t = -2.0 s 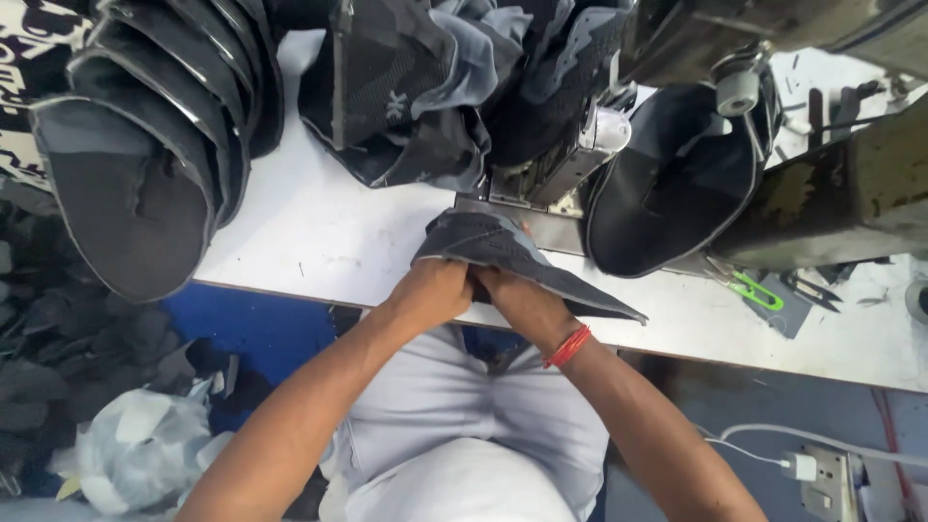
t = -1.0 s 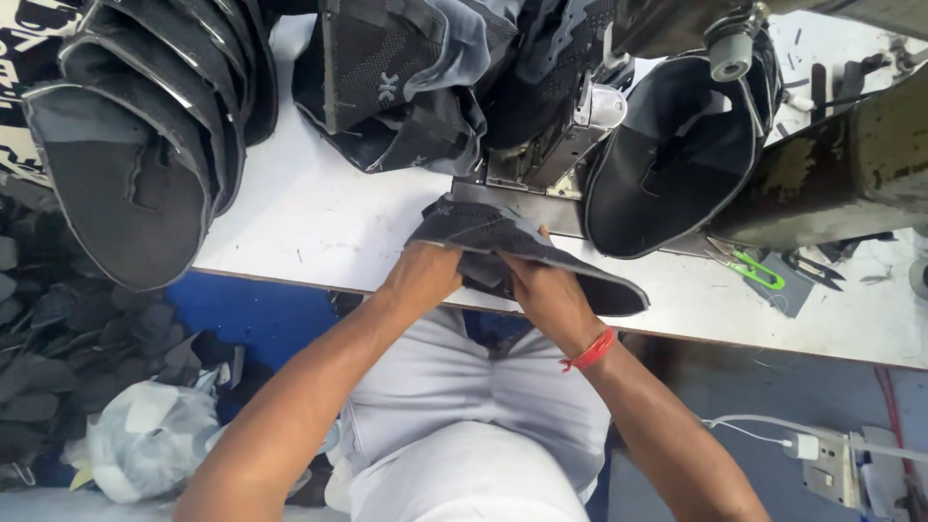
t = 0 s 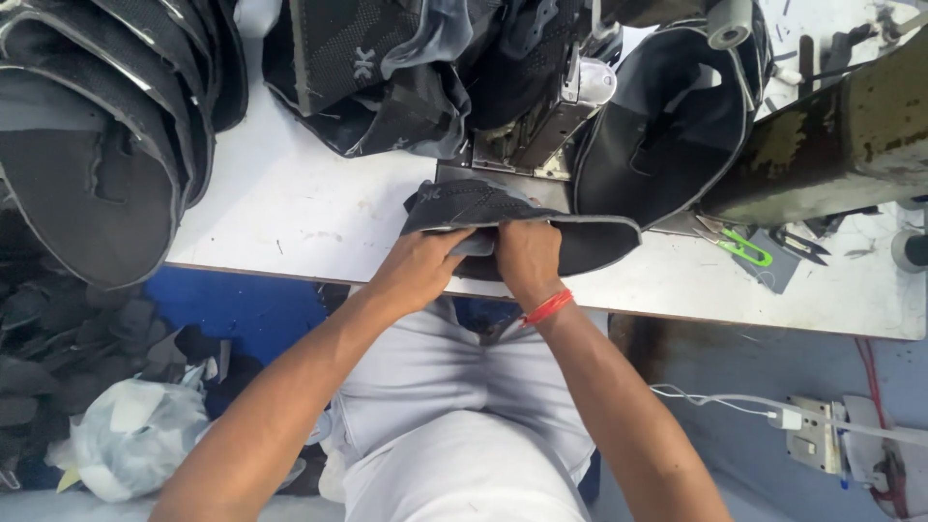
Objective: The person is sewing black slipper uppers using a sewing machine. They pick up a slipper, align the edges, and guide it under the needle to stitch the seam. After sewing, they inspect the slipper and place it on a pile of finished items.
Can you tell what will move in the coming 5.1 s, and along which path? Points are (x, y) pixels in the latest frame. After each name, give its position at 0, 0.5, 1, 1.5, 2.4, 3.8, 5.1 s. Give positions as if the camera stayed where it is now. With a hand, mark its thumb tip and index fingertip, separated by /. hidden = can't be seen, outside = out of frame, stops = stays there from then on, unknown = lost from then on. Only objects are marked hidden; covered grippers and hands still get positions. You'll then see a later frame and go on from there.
black knit shoe upper with grey lining: (510, 225) (509, 221) (506, 224) (515, 228) (509, 229) (504, 247) (497, 235)
left hand: (463, 258)/(475, 227) (463, 247)/(472, 232) (451, 277)/(477, 247) (471, 264)/(477, 245) (469, 265)/(480, 241) (453, 295)/(474, 261) (493, 349)/(483, 298)
right hand: (502, 232)/(501, 228) (497, 231)/(499, 228) (513, 246)/(490, 235) (522, 248)/(490, 228) (486, 254)/(497, 235) (512, 288)/(497, 260) (453, 296)/(442, 277)

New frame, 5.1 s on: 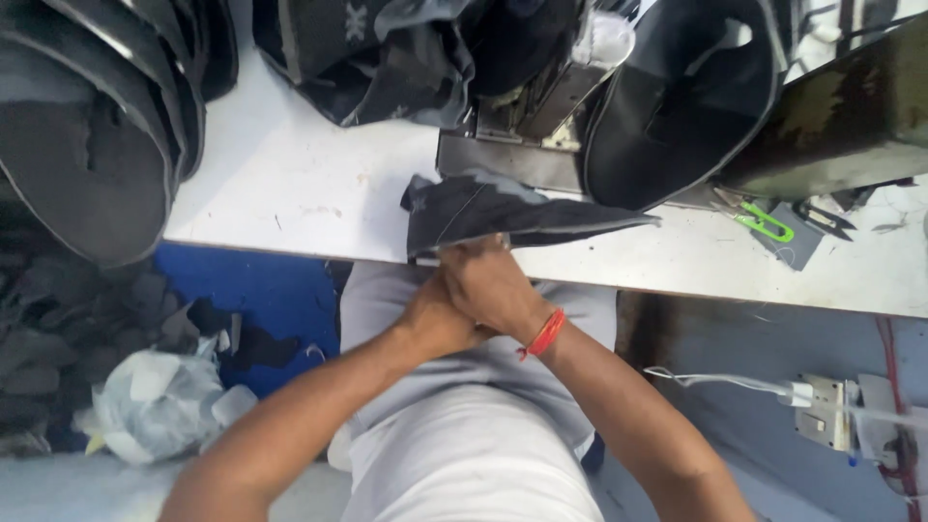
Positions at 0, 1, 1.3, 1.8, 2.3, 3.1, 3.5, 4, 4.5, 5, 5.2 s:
black knit shoe upper with grey lining: (500, 215) (547, 265) (553, 259) (681, 116) (670, 100) stops
black knit shoe upper with grey lining: (355, 26) (355, 26) (355, 26) (355, 26) outside (408, 228) (405, 248) (267, 206) (399, 259) (385, 250) (408, 255)
left hand: (498, 332)/(488, 280) (539, 326)/(543, 280) (537, 264)/(530, 208) outside (185, 66)/outside (327, 258)/(379, 216) (326, 244)/(380, 216) (196, 223)/(251, 172) (374, 342)/(382, 323) (391, 345)/(376, 356) (399, 321)/(403, 318)
right hand: (457, 278)/(445, 259) (553, 247)/(568, 190) (572, 239)/(587, 194) (735, 106)/(765, 118) (619, 232)/(624, 215) (519, 338)/(544, 294) (521, 354)/(584, 321) (560, 335)/(569, 299) (553, 301)/(501, 268) (538, 250)/(542, 247) (548, 252)/(552, 245)

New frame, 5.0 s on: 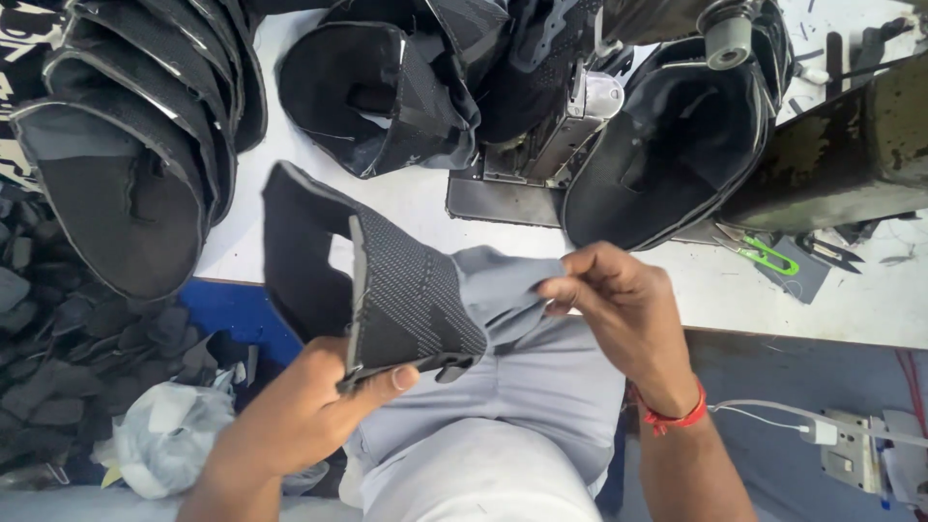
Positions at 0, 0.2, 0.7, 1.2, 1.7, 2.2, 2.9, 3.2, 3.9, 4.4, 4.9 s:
black knit shoe upper with grey lining: (399, 290) (421, 295) (428, 292) (418, 291) (417, 297) (400, 306) (433, 275) (454, 281) (474, 261) (498, 247) (509, 249)
left hand: (403, 384)/(388, 392) (412, 362)/(415, 356) (405, 344)/(416, 341) (392, 351)/(400, 341) (383, 340)/(394, 343) (401, 422)/(444, 407) (421, 371)/(429, 332) (425, 342)/(437, 312) (466, 276)/(474, 233) (475, 288)/(479, 267) (473, 295)/(476, 288)
right hand: (547, 292)/(551, 289) (556, 295)/(560, 288) (549, 317)/(556, 295) (560, 290)/(579, 281) (547, 304)/(547, 307) (623, 279)/(543, 294) (546, 314)/(521, 294) (566, 286)/(563, 274) (471, 328)/(448, 315) (531, 274)/(521, 251) (540, 268)/(521, 246)

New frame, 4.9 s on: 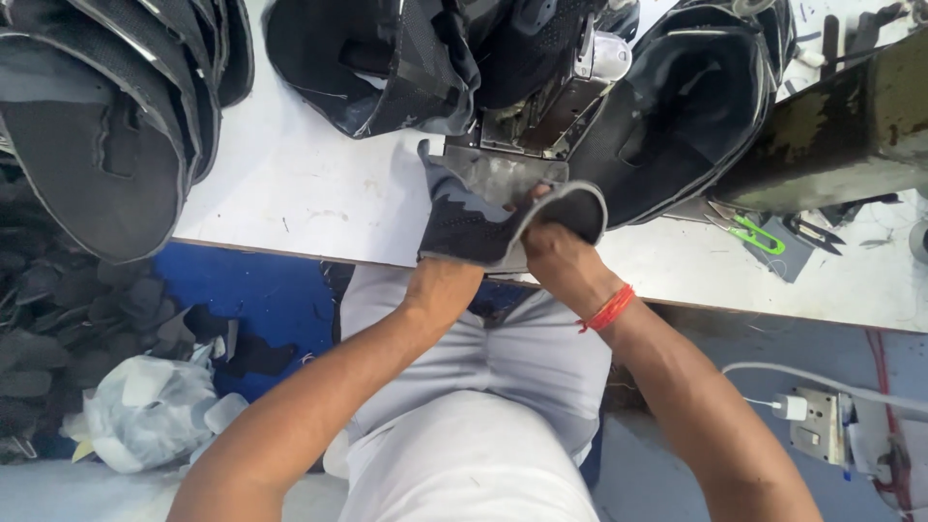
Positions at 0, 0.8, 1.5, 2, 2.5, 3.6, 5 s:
black knit shoe upper with grey lining: (500, 220) (498, 214) (483, 201) (512, 188) (512, 197) (518, 224) (485, 203)
left hand: (462, 268)/(465, 261) (464, 267)/(467, 256) (487, 271)/(480, 253) (501, 268)/(494, 245) (521, 252)/(516, 230) (503, 263)/(514, 244) (473, 215)/(479, 160)
right hand: (531, 240)/(512, 218) (521, 243)/(519, 235) (486, 220)/(485, 196) (511, 203)/(509, 182) (515, 220)/(511, 211) (523, 256)/(512, 227) (508, 248)/(500, 215)

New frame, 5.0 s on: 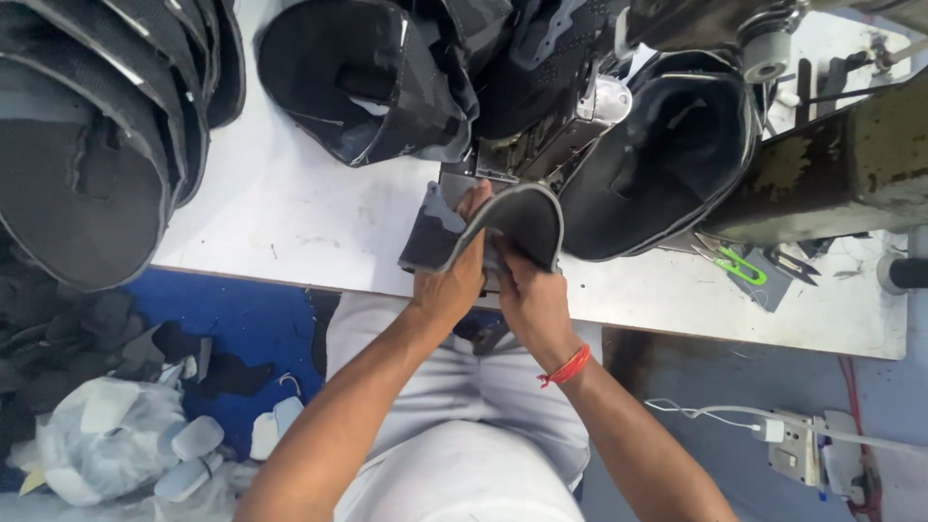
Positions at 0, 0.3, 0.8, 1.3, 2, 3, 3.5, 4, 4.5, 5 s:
black knit shoe upper with grey lining: (481, 229) (496, 231) (481, 235) (498, 215) (497, 284) (523, 243) (444, 222) (448, 239) (465, 238) (448, 226)
left hand: (469, 240)/(477, 186) (493, 222)/(483, 164) (466, 247)/(476, 222) (459, 252)/(467, 238) (470, 305)/(488, 264) (532, 331)/(533, 327) (468, 230)/(466, 215) (458, 242)/(469, 211) (473, 242)/(483, 211) (476, 229)/(481, 218)
right hand: (503, 274)/(496, 240) (512, 265)/(509, 235) (495, 272)/(489, 239) (489, 264)/(491, 239) (502, 309)/(488, 258) (473, 283)/(478, 237) (497, 237)/(496, 225) (498, 271)/(478, 242) (504, 263)/(496, 241) (490, 268)/(482, 249)

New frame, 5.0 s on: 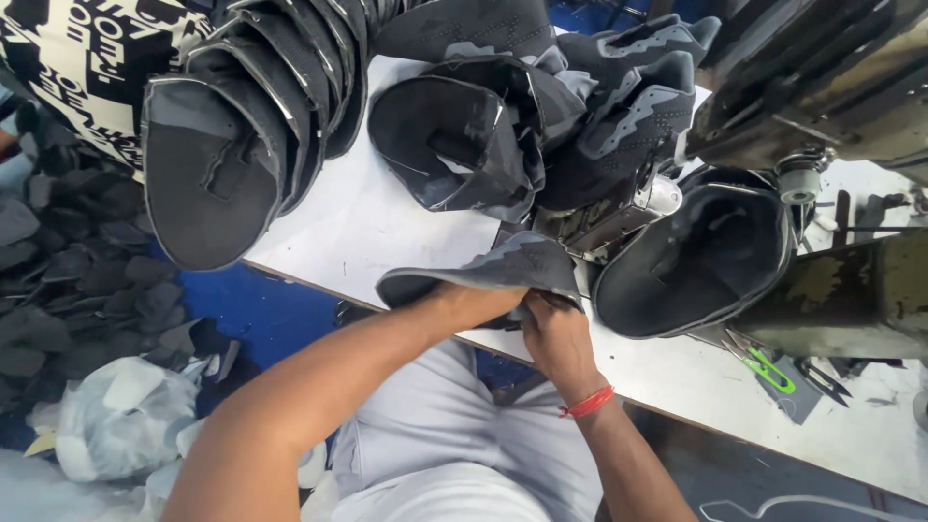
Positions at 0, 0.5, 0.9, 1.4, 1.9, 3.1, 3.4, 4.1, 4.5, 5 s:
black knit shoe upper with grey lining: (496, 276) (494, 277) (505, 275) (501, 290) (494, 289) (477, 301) (544, 279) (546, 298) stops
left hand: (520, 283)/(524, 275) (517, 283)/(527, 268) (477, 312)/(491, 296) (480, 317)/(487, 299) (481, 342)/(489, 300) (507, 351)/(518, 315) (522, 315)/(503, 262) (503, 310)/(498, 279) (499, 306)/(493, 286) (484, 307)/(487, 307)
right hand: (529, 319)/(525, 301) (524, 325)/(525, 300) (514, 324)/(521, 295) (513, 337)/(519, 315) (477, 370)/(508, 309) (517, 295)/(509, 256) (521, 369)/(506, 357) (527, 307)/(527, 265) (529, 304)/(524, 274) (535, 327)/(529, 308)

